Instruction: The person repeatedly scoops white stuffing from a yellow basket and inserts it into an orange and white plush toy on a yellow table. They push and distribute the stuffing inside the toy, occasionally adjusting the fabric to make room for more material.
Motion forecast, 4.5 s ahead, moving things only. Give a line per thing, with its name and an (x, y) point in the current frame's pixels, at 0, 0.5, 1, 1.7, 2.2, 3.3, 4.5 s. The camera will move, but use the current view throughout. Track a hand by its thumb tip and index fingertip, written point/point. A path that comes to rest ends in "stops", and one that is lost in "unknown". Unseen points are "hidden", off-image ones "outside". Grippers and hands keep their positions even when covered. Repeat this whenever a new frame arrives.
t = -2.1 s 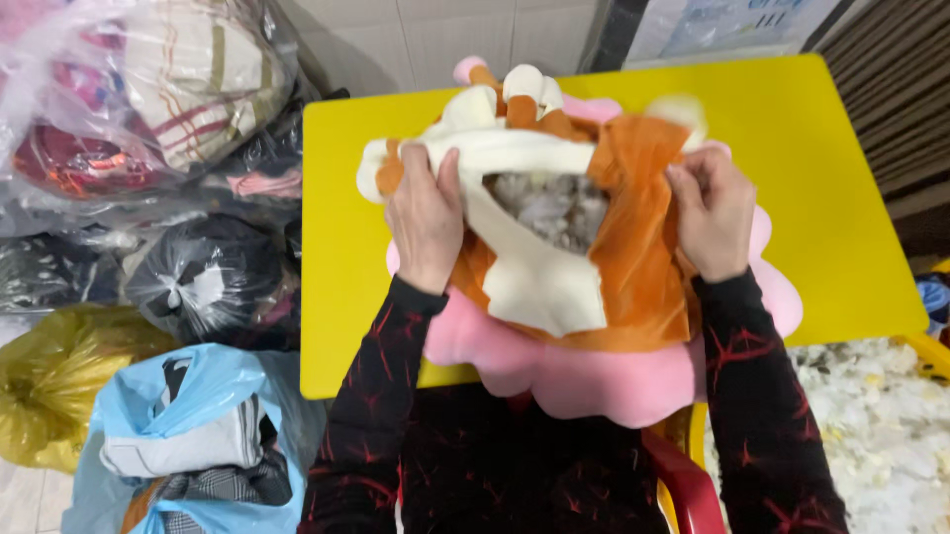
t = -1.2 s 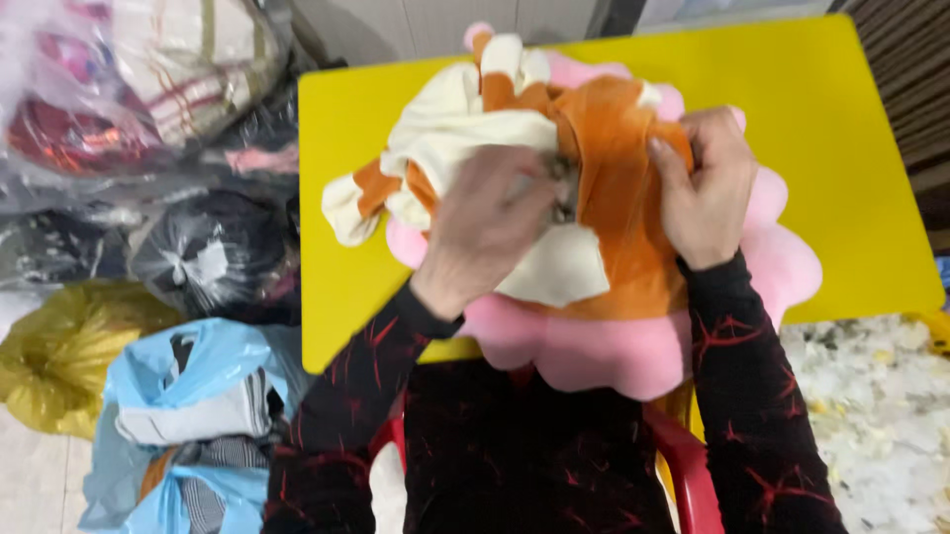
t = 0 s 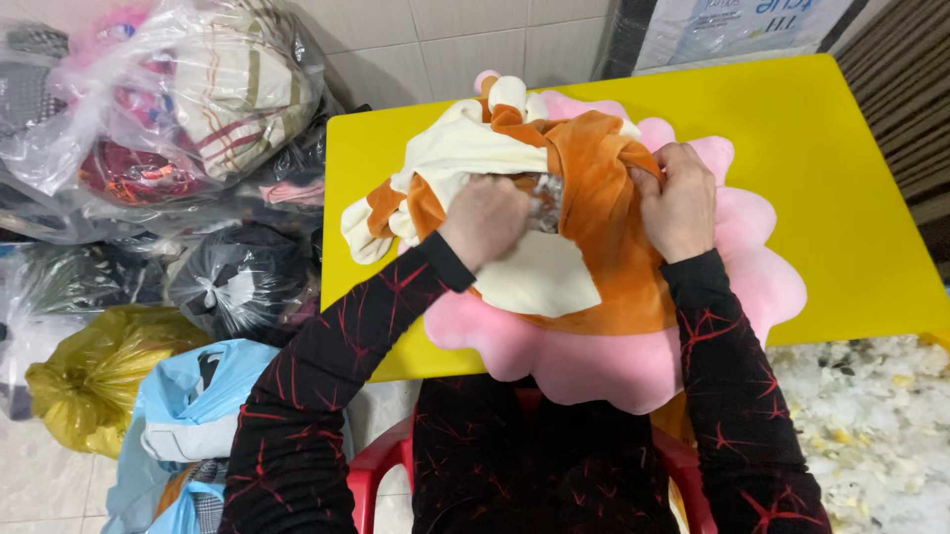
orange and white plush toy with pink mane: (579, 245) (585, 243) (577, 236) (589, 239) (583, 239) (569, 241) (560, 248)
left hand: (507, 217)/(499, 220) (522, 229)/(508, 215) (565, 235)/(581, 211) (541, 187)/(537, 159) (521, 253)/(527, 230) (502, 204)/(497, 175) (451, 139)/(454, 118)
right hand: (633, 169)/(656, 168) (637, 172)/(648, 151) (611, 185)/(595, 143) (578, 191)/(589, 152) (570, 201)/(569, 177) (538, 221)/(533, 121) (534, 148)/(557, 110)

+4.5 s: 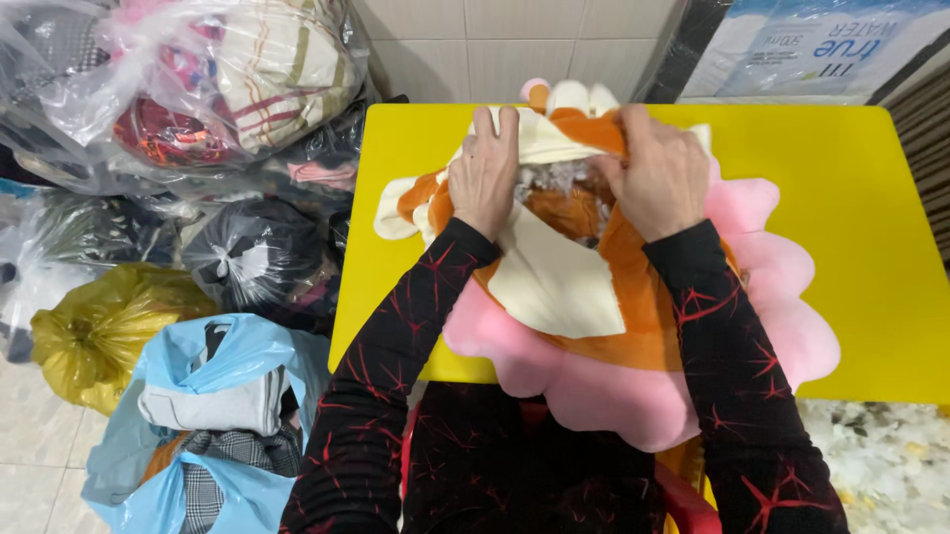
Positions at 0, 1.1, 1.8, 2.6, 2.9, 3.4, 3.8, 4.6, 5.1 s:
orange and white plush toy with pink mane: (601, 267) (598, 251) (590, 240) (596, 248) (596, 258) (600, 249) (603, 243) (609, 259) (598, 253)
left hand: (499, 146)/(506, 126) (486, 128)/(486, 103) (479, 200)/(476, 170) (486, 159)/(493, 147) (528, 263)/(525, 218) (516, 198)/(520, 165) (517, 116)/(528, 80) (552, 205)/(571, 153) (580, 281)/(576, 269)
right hand: (586, 164)/(614, 127) (603, 148)/(623, 139) (586, 147)/(593, 142) (598, 120)/(618, 117) (601, 211)/(620, 192) (609, 157)/(628, 150) (596, 159)/(615, 145) (624, 170)/(660, 118) (718, 171)/(730, 146)

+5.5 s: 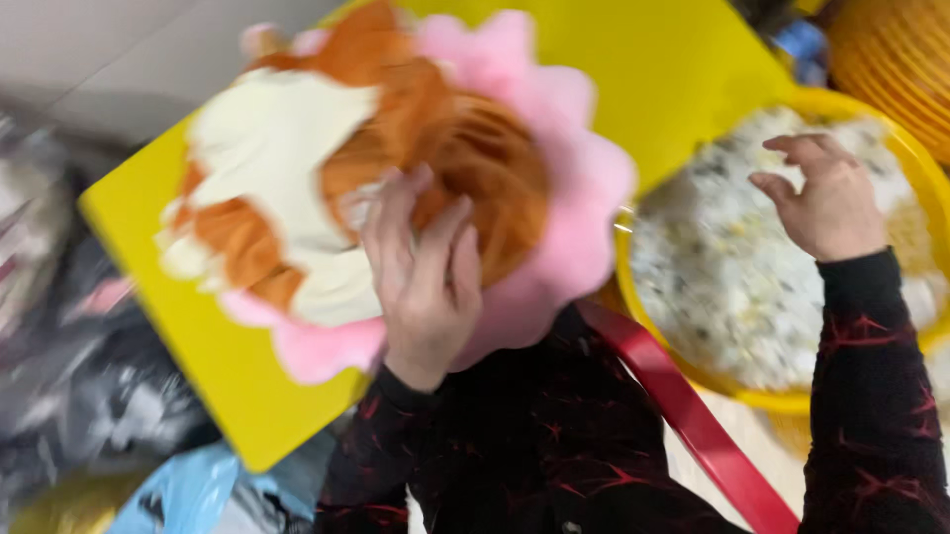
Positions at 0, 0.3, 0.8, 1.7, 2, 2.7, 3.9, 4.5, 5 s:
orange and white plush toy with pink mane: (398, 193) (398, 193) (398, 193) (398, 193) (398, 193) (366, 245) (380, 239) (381, 228) (377, 220)
handful of white stuffing: hidden hidden hidden (713, 240) (416, 188) (328, 208) (328, 195) hidden hidden
left hand: (467, 245)/(463, 216) (688, 271)/(693, 248) (669, 268)/(665, 251) (703, 219)/(706, 211) (406, 197)/(388, 164) (312, 231)/(293, 190) (216, 191)/(206, 178) (229, 199)/(195, 161) (337, 153)/(272, 78)
right hand: (747, 192)/(766, 159) (681, 289)/(710, 228) (628, 249)/(622, 229) (707, 270)/(711, 227) (432, 225)/(439, 159) (348, 184)/(325, 169) (350, 183)/(330, 167) (343, 151)/(297, 99) (434, 144)/(417, 66)

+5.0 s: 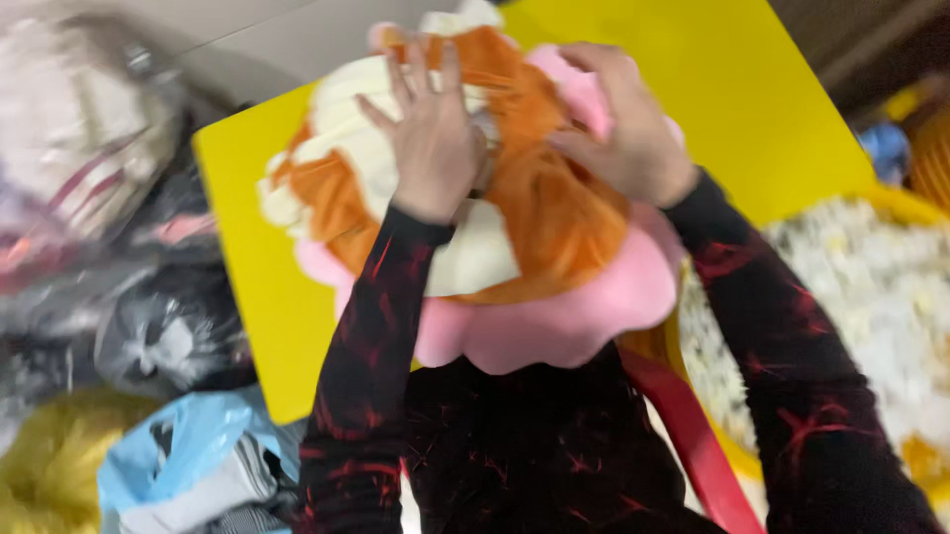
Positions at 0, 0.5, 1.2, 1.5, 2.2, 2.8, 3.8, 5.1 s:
handful of white stuffing: hidden hidden (832, 357) (815, 331) (485, 167) (476, 154) hidden hidden
left hand: (479, 127)/(451, 43) (871, 374)/(888, 342) (818, 402)/(837, 317) (831, 354)/(838, 330) (496, 206)/(498, 123) (443, 152)/(445, 137) (463, 155)/(440, 65) (821, 324)/(792, 290)
right hand: (573, 141)/(589, 63) (780, 392)/(839, 346) (809, 363)/(848, 345) (853, 373)/(873, 341) (671, 301)/(676, 264) (652, 295)/(655, 263) (566, 160)/(544, 79) (815, 350)/(820, 336)

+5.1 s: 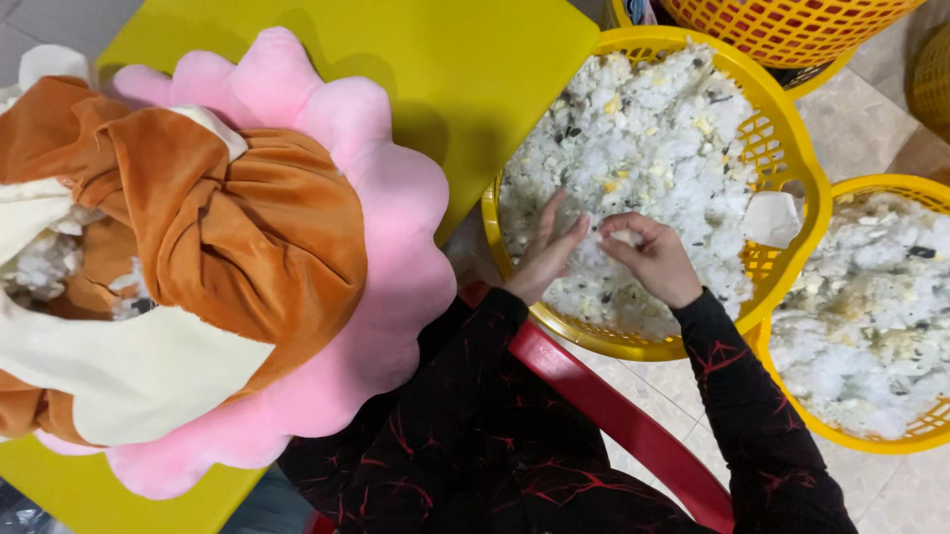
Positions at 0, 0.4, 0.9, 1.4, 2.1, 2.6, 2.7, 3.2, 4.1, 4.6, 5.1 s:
orange and white plush toy with pink mane: (200, 260) (200, 260) (200, 260) (200, 260) (248, 287) (233, 301) (235, 300) (258, 284) (181, 276) stops
handful of white stuffing: (612, 240) (592, 231) (571, 238) outside (59, 318) outside outside hidden hidden hidden hidden
handful of white stuffing: hidden hidden hidden hidden hidden hidden hidden hidden hidden (589, 289) (608, 267)
left hand: (585, 226)/(562, 194) (610, 242)/(610, 215) (576, 231)/(588, 209) (44, 326)/outside (1, 347)/outside outside outside outside (518, 338)/(516, 296) (587, 318)/(592, 261) (603, 297)/(602, 247)
right hand: (602, 246)/(602, 229) (612, 282)/(644, 185) (616, 250)/(625, 221) (236, 288)/(191, 259) (80, 284)/outside (25, 317)/outside (22, 350)/outside (41, 294)/outside (602, 280)/(615, 207) (595, 302)/(597, 285) (615, 278)/(629, 252)

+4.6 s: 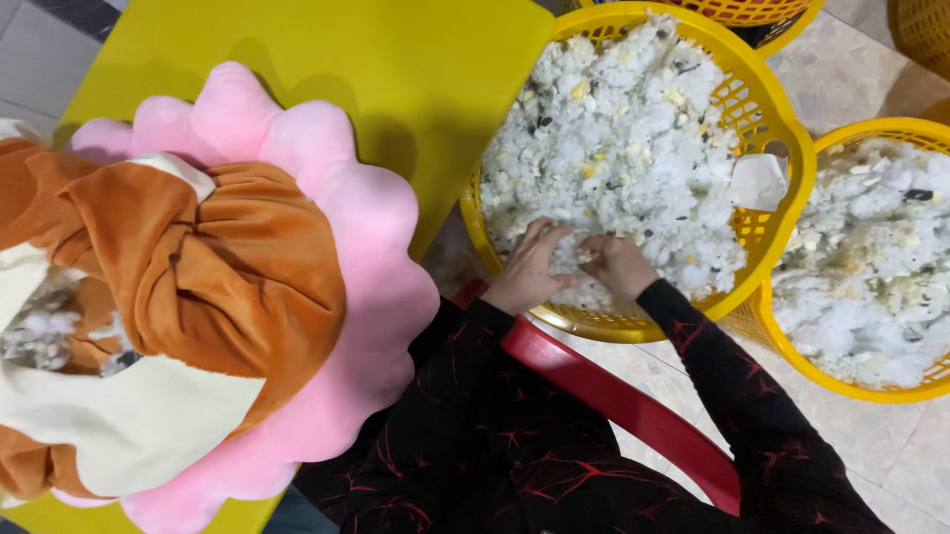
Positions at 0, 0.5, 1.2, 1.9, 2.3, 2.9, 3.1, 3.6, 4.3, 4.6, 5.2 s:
orange and white plush toy with pink mane: (178, 304) (178, 304) (178, 304) (247, 292) (266, 293) (249, 310) (249, 312) (236, 316) (163, 304) stops
handful of white stuffing: (573, 257) (587, 231) (332, 263) outside (21, 370) (3, 389) outside (7, 360) hidden hidden hidden
left hand: (575, 283)/(570, 228) (587, 261)/(578, 213) (340, 314)/(310, 269) (23, 443)/outside outside outside outside (25, 365)/outside (92, 321)/outside (489, 275)/(483, 217) (522, 272)/(524, 232)
right hand: (583, 269)/(582, 252) (595, 240)/(605, 212) (378, 272)/(327, 198) (82, 411)/(51, 395) (13, 332)/outside outside outside (51, 355)/outside (489, 186)/(469, 87) (624, 286)/(618, 208) (624, 228)/(616, 221)

